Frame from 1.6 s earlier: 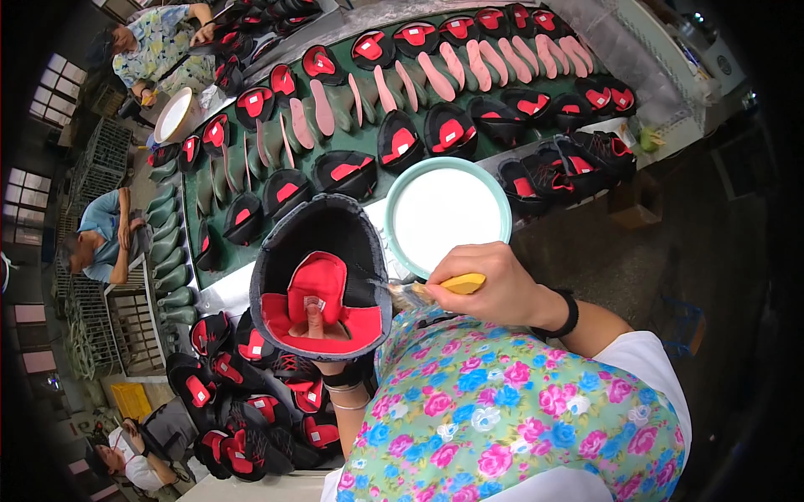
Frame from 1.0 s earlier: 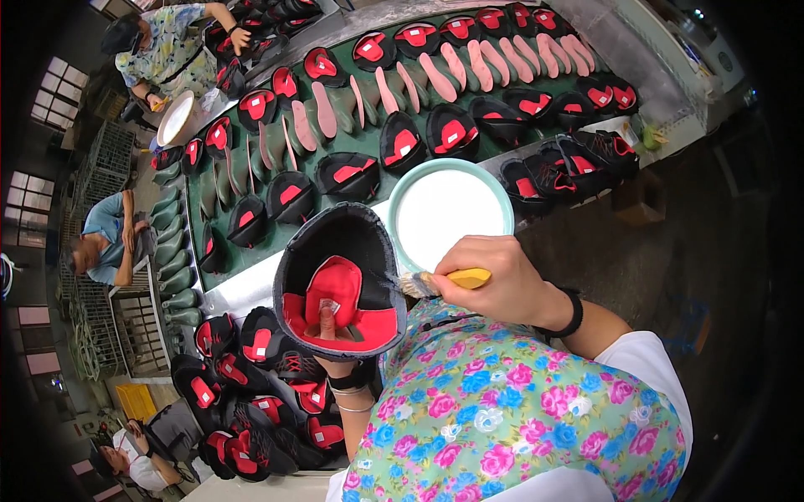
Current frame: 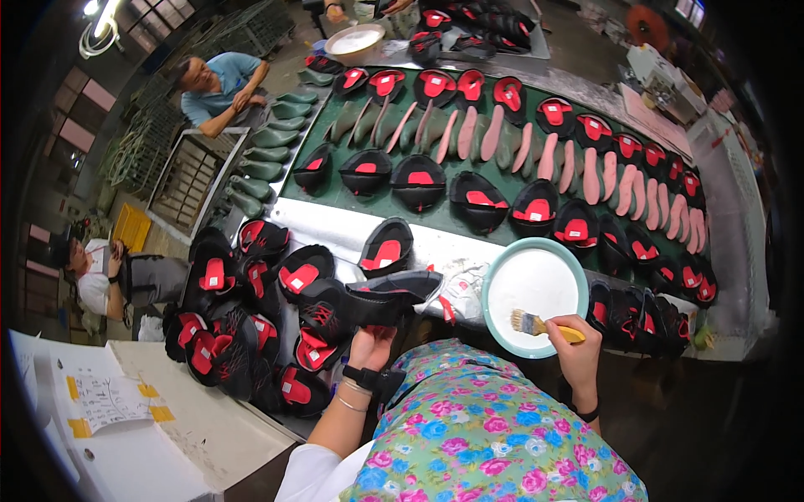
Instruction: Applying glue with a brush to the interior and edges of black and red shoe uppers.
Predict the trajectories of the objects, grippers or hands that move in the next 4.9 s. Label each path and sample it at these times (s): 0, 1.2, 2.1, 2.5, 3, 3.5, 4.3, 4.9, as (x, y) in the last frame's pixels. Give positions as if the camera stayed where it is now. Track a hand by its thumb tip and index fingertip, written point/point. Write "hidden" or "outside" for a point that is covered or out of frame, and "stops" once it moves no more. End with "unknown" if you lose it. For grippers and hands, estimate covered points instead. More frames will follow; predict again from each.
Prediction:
yellow-handled glue brush: (546, 328) (379, 283) (416, 281) (424, 272) (396, 277) (343, 308) (550, 336) (549, 319)
black and red shoe upper: (371, 301) (321, 273) (368, 258) (356, 241) stops
black and red shoe upper: (386, 247) (390, 249) (418, 254) (420, 250) (401, 246) (410, 244) stops
black and red shoe upper: (305, 271) (305, 271) (305, 271) (305, 271) (298, 281) (311, 252) (430, 317) (438, 342)
left hand: (371, 313)/(378, 306) (308, 298)/(316, 289) (357, 283)/(359, 277) (323, 277)/(336, 271) (288, 291)/(276, 291) (283, 306)/(282, 286) (404, 329)/(403, 300) (413, 357)/(419, 336)
right hand: (552, 326)/(554, 322) (385, 284)/(386, 279) (419, 280)/(418, 278) (427, 271)/(421, 264) (391, 276)/(391, 273) (347, 305)/(334, 292) (545, 321)/(548, 313) (546, 317)/(549, 315)

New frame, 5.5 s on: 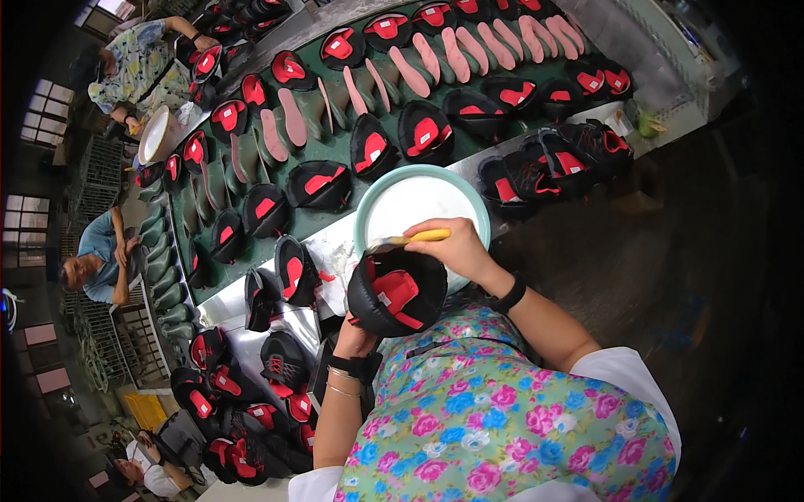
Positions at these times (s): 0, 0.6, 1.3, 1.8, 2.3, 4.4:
yellow-handled glue brush: (412, 237) (435, 255) (442, 217) (452, 240) (451, 236) (458, 278)
black and red shoe upper: (397, 290) (361, 263) (347, 275) (376, 323) (442, 314) (271, 292)
left hand: (374, 301)/(378, 281) (347, 287)/(337, 265) (326, 294)/(318, 274) (345, 320)/(348, 305) (413, 301)/(434, 300) (277, 305)/(287, 283)
right hand: (413, 248)/(410, 234) (426, 252)/(436, 257) (439, 221)/(442, 214) (446, 243)/(449, 236) (457, 240)/(453, 228) (460, 274)/(461, 273)

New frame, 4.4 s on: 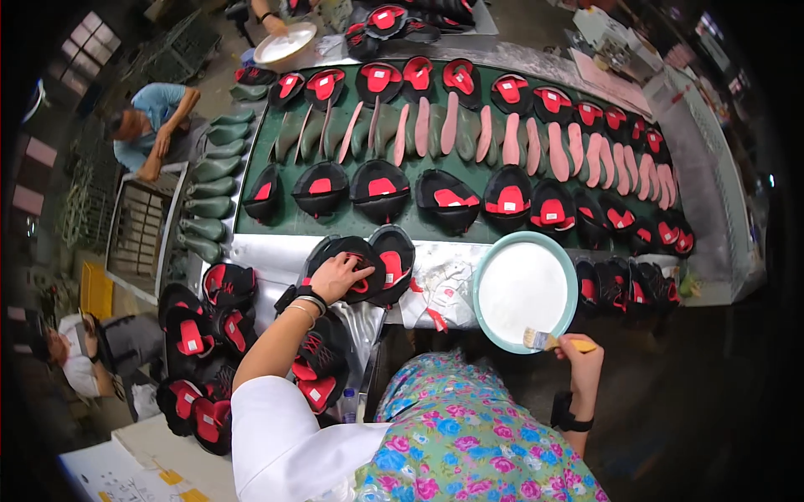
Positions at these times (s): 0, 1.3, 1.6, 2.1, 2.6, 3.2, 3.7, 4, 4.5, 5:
yellow-handled glue brush: (559, 341) (509, 325) (476, 338) (482, 371) (543, 324) (544, 309) (549, 302) (556, 322) (554, 329) (569, 289)
black and red shoe upper: (352, 267) (373, 264) stops
black and red shoe upper: (322, 348) (305, 340) (287, 343) (459, 310) (465, 355) (486, 336) (500, 321) (508, 313) (499, 299) (474, 318)
left hand: (349, 283)/(373, 268) (299, 338)/(281, 332) (272, 346)/(295, 335) (429, 355)/(435, 331) (449, 382)/(457, 353) unknown
right hand: (563, 339)/(562, 339) (499, 306)/(494, 314) (456, 335)/(454, 319) (470, 373)/(463, 358) (538, 319)/(540, 313) (542, 311)/(544, 305) (552, 309)/(554, 301) (555, 315)/(558, 319) (557, 323)/(557, 325) (570, 290)/(573, 285)

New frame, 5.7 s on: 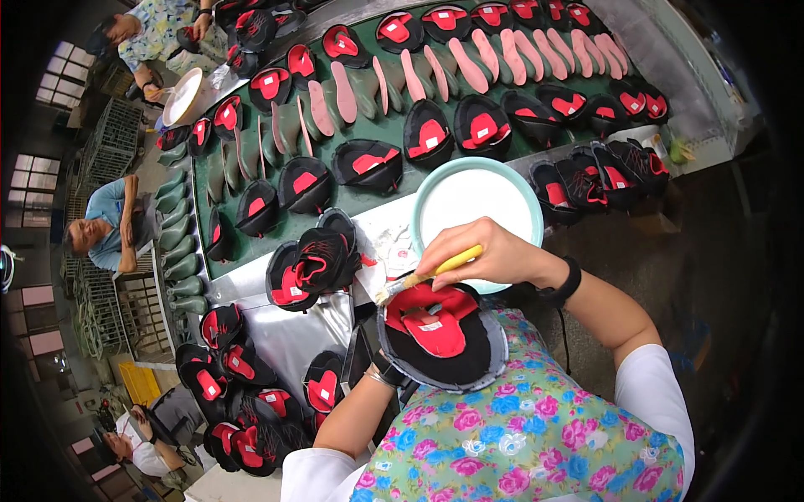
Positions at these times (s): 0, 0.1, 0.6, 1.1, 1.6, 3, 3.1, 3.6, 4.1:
yellow-handled glue brush: (430, 271) (434, 269) (471, 278) (469, 261) (494, 261) (474, 268) (476, 274) (426, 259) (341, 354)
black and red shoe upper: (441, 333) (448, 332) (456, 325) (461, 322) (459, 329) (252, 294) stops
black and red shoe upper: (324, 383) (324, 383) (324, 383) (324, 383) (324, 383) (324, 383) (324, 383) (317, 382) (229, 404)
thin pale string: hidden hidden hidden hidden hidden hidden hidden (322, 376) (270, 394)
left hand: (431, 299)/(432, 276) (435, 299)/(442, 278) (433, 308)/(458, 292) (435, 307)/(453, 295) (428, 327)/(439, 297) (272, 308)/(269, 302) (278, 306)/(277, 300) (338, 382)/(324, 382) (295, 387)/(281, 379)
right hand: (441, 281)/(427, 266) (446, 281)/(435, 269) (479, 285)/(474, 276) (474, 269)/(472, 258) (489, 255)/(498, 257) (474, 242)/(481, 260) (474, 249)/(482, 267) (408, 225)/(411, 234) (332, 360)/(311, 351)

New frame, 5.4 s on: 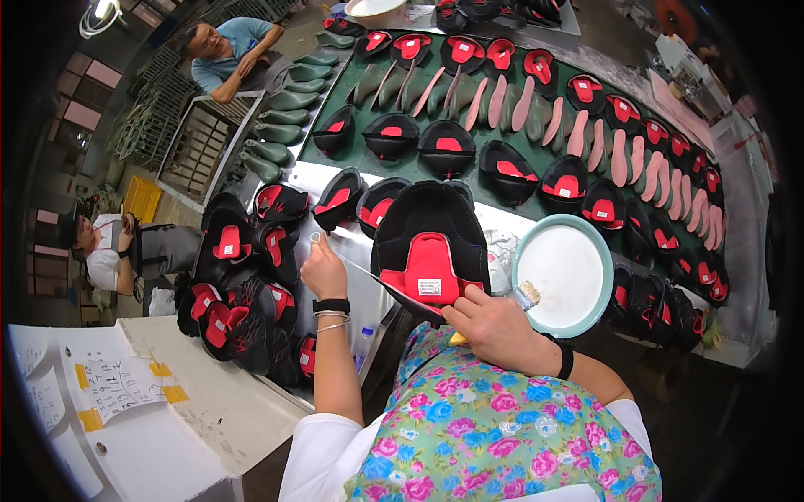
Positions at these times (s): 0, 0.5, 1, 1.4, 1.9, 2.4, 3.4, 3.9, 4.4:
yellow-handled glue brush: (509, 305) (538, 311) (541, 326) (541, 340) (574, 304) (585, 295) (585, 311) (585, 309) (589, 289)
black and red shoe upper: (430, 251) (463, 244) (493, 244) (532, 269) (567, 342) (584, 311) (594, 283) (591, 274) (565, 293)
thin pale string: (342, 257) (351, 283) (360, 308) stops
left hand: (321, 237)/(321, 248) (326, 316)/(318, 328) (443, 304)/(445, 282) (469, 316)/(476, 297) (456, 345)/(460, 326) (488, 310)/(493, 293) (506, 280)/(505, 254) (492, 279)/(494, 258) (448, 278)/(459, 270)
right hand: (462, 330)/(458, 319) (495, 331)/(490, 318) (507, 334)/(493, 316) (522, 330)/(525, 316) (573, 302)/(577, 301) (582, 298)/(586, 292) (586, 306)/(584, 311) (586, 314)/(587, 311) (587, 290)/(589, 288)

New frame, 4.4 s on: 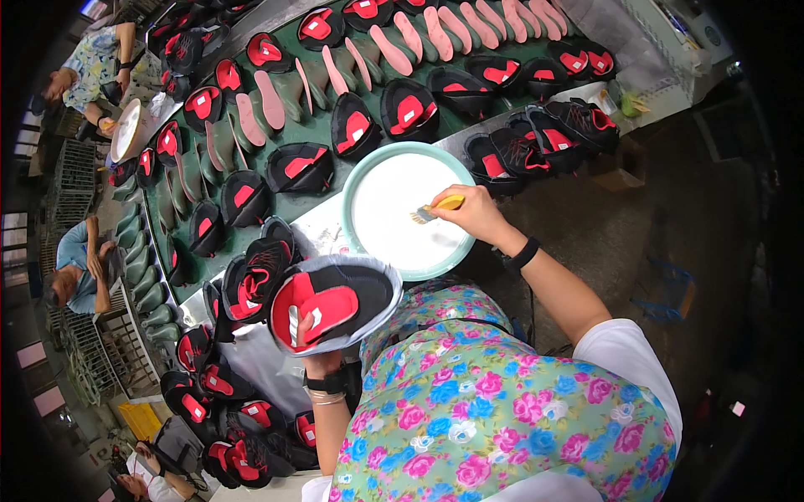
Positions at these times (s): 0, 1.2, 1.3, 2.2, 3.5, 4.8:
yellow-handled glue brush: (437, 207) (460, 221) (473, 222) (460, 200) (445, 243) (432, 206)
black and red shoe upper: (334, 304) (448, 286) (447, 283) (381, 267) (219, 298) (233, 299)
left hand: (306, 318)/(314, 298) (409, 267)/(442, 264) (404, 269)/(438, 265) (344, 279)/(362, 270) (228, 301)/(235, 286) (148, 262)/(145, 255)
right hand: (434, 212)/(437, 206) (462, 226)/(460, 216) (470, 229)/(471, 222) (456, 192)/(462, 195) (448, 234)/(451, 233) (436, 197)/(436, 194)

